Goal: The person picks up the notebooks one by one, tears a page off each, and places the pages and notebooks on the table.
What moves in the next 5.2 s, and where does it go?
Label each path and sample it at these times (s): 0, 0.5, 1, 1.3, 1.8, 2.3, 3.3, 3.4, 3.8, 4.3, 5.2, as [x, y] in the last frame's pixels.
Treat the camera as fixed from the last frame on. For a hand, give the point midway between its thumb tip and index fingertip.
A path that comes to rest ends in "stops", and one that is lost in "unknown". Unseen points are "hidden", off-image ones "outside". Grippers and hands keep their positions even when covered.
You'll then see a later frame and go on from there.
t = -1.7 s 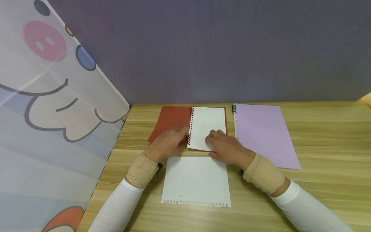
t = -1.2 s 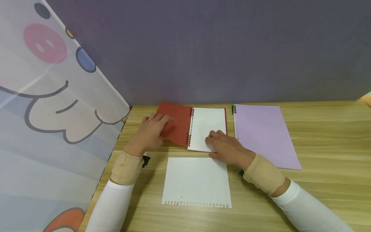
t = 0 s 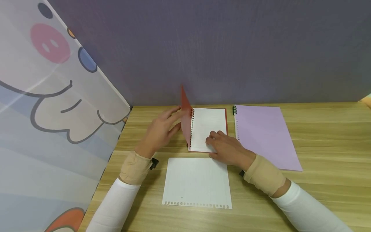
left hand: [183, 119] [195, 127] [198, 143] [198, 144] [198, 143] [195, 143] [196, 143] [198, 144] [209, 151] [240, 164] [250, 165]
right hand: [209, 152] [208, 151] [207, 148] [208, 149] [213, 157] [216, 162] [243, 148] [251, 147] [277, 142] stops

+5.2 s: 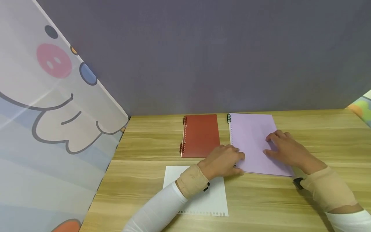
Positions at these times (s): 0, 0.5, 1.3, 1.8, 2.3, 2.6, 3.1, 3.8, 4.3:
purple spiral notebook: [258, 143] [258, 144] [259, 142] [259, 143] [259, 141] [256, 142] [251, 142] [238, 142] [233, 141]
left hand: [244, 170] [244, 169] [245, 165] [243, 169] [247, 161] [246, 145] [232, 123] [204, 115] [198, 119]
right hand: [270, 149] [275, 145] [286, 143] [287, 135] [283, 126] [273, 122] [247, 139] [239, 155] [247, 158]

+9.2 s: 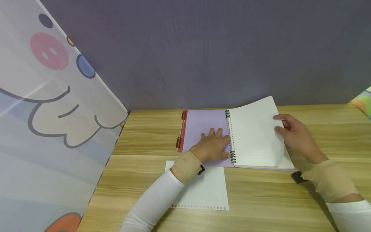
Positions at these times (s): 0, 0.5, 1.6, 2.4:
left hand: [232, 150] [230, 147] [227, 130] [229, 123]
right hand: [281, 121] [274, 131] [271, 138] [271, 141]

